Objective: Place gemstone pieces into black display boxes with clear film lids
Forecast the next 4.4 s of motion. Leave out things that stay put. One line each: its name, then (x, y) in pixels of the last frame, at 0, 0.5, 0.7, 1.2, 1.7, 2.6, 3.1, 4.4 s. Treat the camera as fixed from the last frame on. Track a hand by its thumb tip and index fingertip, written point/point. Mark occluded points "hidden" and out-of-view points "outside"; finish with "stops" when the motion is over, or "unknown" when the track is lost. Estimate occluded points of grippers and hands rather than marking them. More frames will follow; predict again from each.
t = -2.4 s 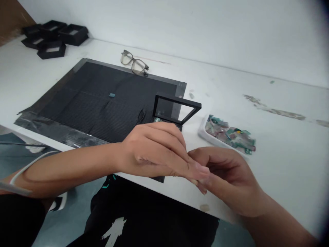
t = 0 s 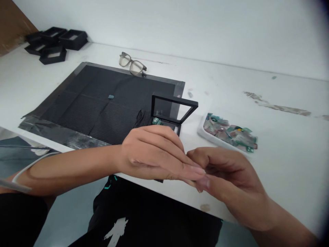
left hand: (194, 184)/(187, 181) (195, 188)/(189, 181) (194, 188)/(187, 182) (191, 183)/(186, 183) (189, 186)/(189, 186) (188, 181)/(191, 179) (188, 185)/(186, 186) (189, 181)/(189, 179)
right hand: (190, 170)/(207, 189) (186, 173)/(211, 190) (189, 175)/(209, 191) (187, 169)/(210, 188) (183, 184)/(211, 192) (187, 172)/(208, 190) (184, 179)/(210, 190) (184, 175)/(205, 192)

